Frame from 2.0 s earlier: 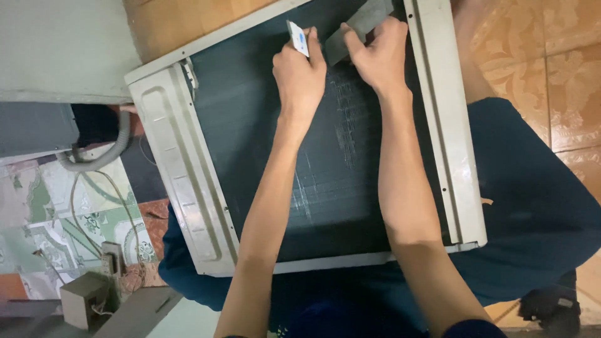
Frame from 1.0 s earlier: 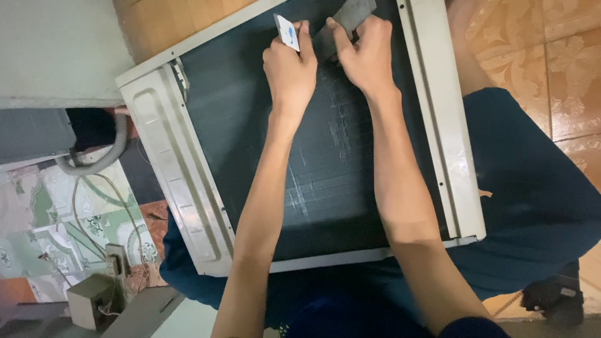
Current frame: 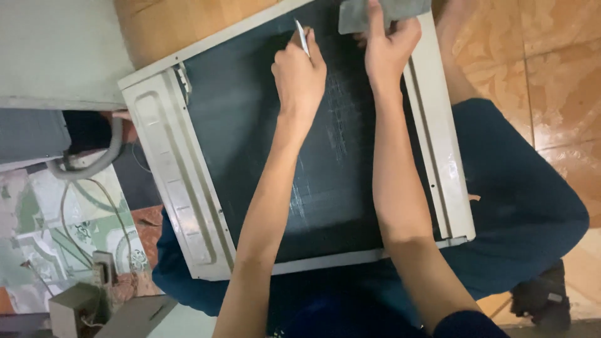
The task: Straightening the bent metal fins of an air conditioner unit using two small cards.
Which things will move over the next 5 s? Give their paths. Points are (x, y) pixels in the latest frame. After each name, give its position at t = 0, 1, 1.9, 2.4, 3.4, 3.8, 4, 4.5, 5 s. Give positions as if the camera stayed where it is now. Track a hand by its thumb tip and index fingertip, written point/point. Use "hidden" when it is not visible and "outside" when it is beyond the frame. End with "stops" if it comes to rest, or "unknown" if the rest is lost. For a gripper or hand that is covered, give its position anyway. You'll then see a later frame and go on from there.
metal card with white and blue label: (303, 40) (219, 68) (200, 82) (201, 153) (201, 195) (170, 284) (148, 296) (225, 200) (241, 202)
plain gray metal card: (383, 11) (360, 10) (362, 47) (369, 113) (298, 180) (329, 252) (377, 202) (339, 175) (321, 203)
left hand: (311, 38)/(310, 35) (215, 56)/(223, 48) (197, 66)/(207, 57) (188, 145)/(200, 131) (198, 199)/(189, 181) (183, 293)/(140, 271) (187, 281)/(128, 309) (241, 203)/(232, 195) (231, 201)/(233, 185)
right hand: (375, 5)/(377, 11) (347, 3)/(348, 17) (350, 37)/(346, 61) (361, 105)/(358, 112) (274, 185)/(289, 153) (294, 266)/(286, 230) (348, 213)/(340, 186) (316, 166)/(339, 184) (310, 192)/(327, 208)

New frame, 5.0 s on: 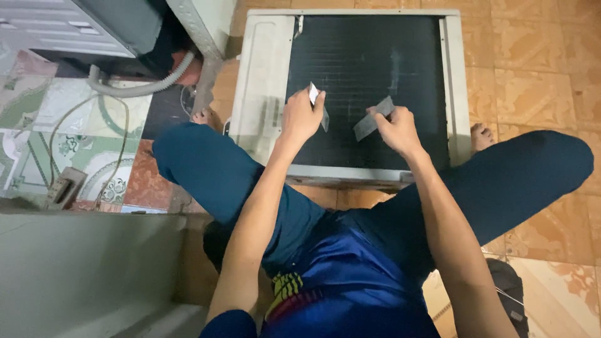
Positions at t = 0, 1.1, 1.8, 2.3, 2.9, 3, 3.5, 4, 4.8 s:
metal card with white and blue label: (318, 105) (338, 85) (343, 82) (352, 88) (352, 87) (354, 85) (354, 83) (351, 90) (336, 84)
plain gray metal card: (374, 118) (383, 99) (373, 102) (387, 89) (394, 86) (385, 90) (381, 89) (385, 85) (378, 91)
left hand: (322, 91)/(316, 96) (336, 90)/(325, 83) (339, 91)/(340, 90) (346, 98)/(350, 96) (345, 96)/(349, 94) (347, 95)/(351, 93) (346, 94)/(351, 92) (353, 99)/(349, 91) (335, 85)/(337, 83)
right hand: (372, 105)/(375, 124) (373, 102)/(382, 117) (365, 106)/(383, 128) (378, 92)/(392, 119) (387, 84)/(386, 106) (377, 90)/(383, 114) (375, 91)/(373, 114) (388, 86)/(380, 108) (376, 94)/(377, 92)

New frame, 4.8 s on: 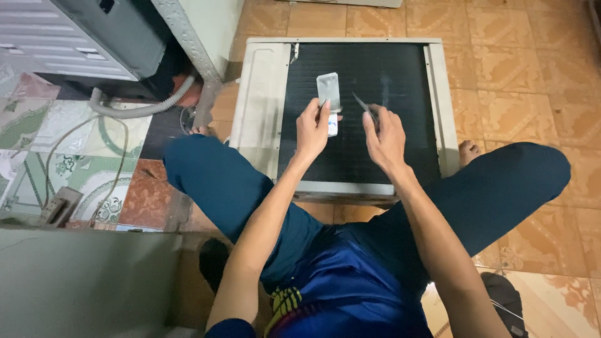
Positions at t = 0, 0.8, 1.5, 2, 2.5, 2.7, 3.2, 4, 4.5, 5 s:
metal card with white and blue label: (330, 103) (343, 111) (338, 103) (342, 104) (347, 108) (344, 108) (326, 97) (319, 97) (322, 98) (328, 92)
left hand: (329, 104)/(331, 103) (343, 116)/(346, 110) (333, 107)/(337, 100) (335, 108)/(342, 106) (343, 112)/(349, 111) (342, 111)/(347, 112) (319, 101)/(333, 97) (327, 107)/(323, 95) (332, 110)/(323, 95) (336, 109)/(327, 93)
right hand: (367, 112)/(368, 111) (371, 109)/(378, 98) (395, 97)/(365, 122) (388, 98)/(362, 126) (390, 97)/(365, 125) (384, 99)/(363, 128) (360, 113)/(368, 107) (362, 111)/(376, 101) (359, 111)/(375, 100) (351, 117)/(366, 107)

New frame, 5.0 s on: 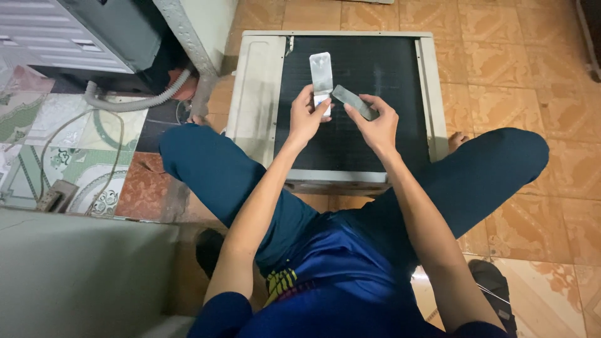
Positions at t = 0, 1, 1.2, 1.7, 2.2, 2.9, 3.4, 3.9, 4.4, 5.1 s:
metal card with white and blue label: (322, 83) (330, 89) (319, 86) (308, 90) (323, 93) (321, 95) (307, 87) (320, 97) (316, 99) (314, 97)
plain gray metal card: (355, 102) (383, 82) (379, 82) (366, 95) (356, 105) (356, 102) (384, 95) (376, 100) (376, 105) (365, 108)
left hand: (330, 99)/(321, 84) (329, 97)/(321, 88) (312, 85)/(306, 85) (298, 76)/(297, 81) (332, 97)/(312, 83) (337, 100)/(326, 98) (311, 80)/(310, 80) (315, 84)/(326, 64) (330, 94)/(338, 76) (327, 89)/(333, 80)
right hand: (344, 107)/(359, 97) (370, 96)/(379, 87) (372, 95)/(375, 89) (368, 101)/(374, 108) (350, 109)/(360, 116) (352, 105)/(360, 120) (389, 91)/(390, 105) (356, 101)/(365, 108) (354, 100)/(359, 101) (341, 106)/(346, 105)

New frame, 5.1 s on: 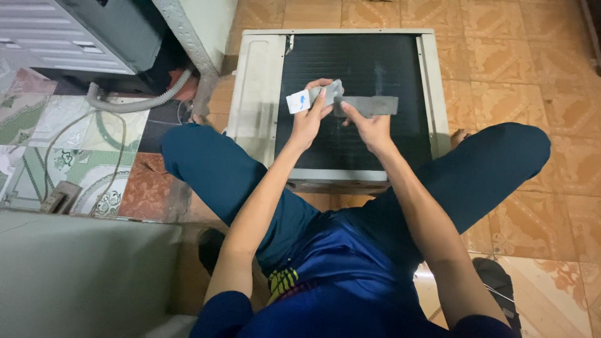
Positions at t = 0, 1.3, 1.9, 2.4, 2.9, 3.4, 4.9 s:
metal card with white and blue label: (315, 96) (314, 97) (305, 95) (310, 110) (315, 113) (316, 116) (314, 119)
plain gray metal card: (366, 106) (360, 109) (371, 107) (357, 113) (355, 120) (352, 124) (349, 125)
left hand: (328, 87)/(334, 78) (323, 89)/(327, 85) (313, 88)/(316, 78) (322, 105)/(326, 101) (328, 117)/(322, 120) (327, 120)/(323, 120) (328, 122)/(314, 124)
right hand: (342, 104)/(347, 103) (332, 109)/(346, 99) (342, 97)/(352, 97) (337, 111)/(346, 114) (337, 121)/(346, 125) (334, 128)/(342, 127) (332, 128)/(343, 130)

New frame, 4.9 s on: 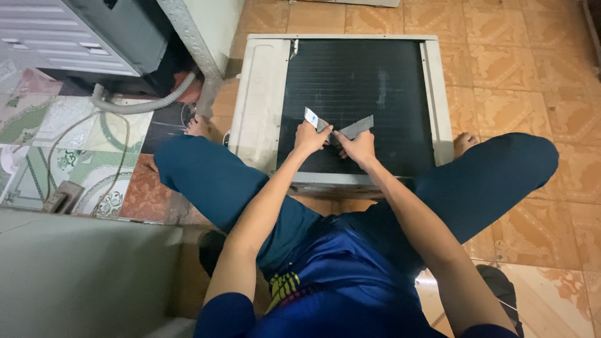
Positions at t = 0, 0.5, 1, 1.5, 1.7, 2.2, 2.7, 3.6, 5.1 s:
left hand: (333, 126)/(318, 128) (328, 126)/(313, 128) (331, 127)/(314, 126) (329, 125)/(313, 126) (329, 125)/(313, 126) (329, 126)/(312, 127) (322, 124)/(309, 126) stops

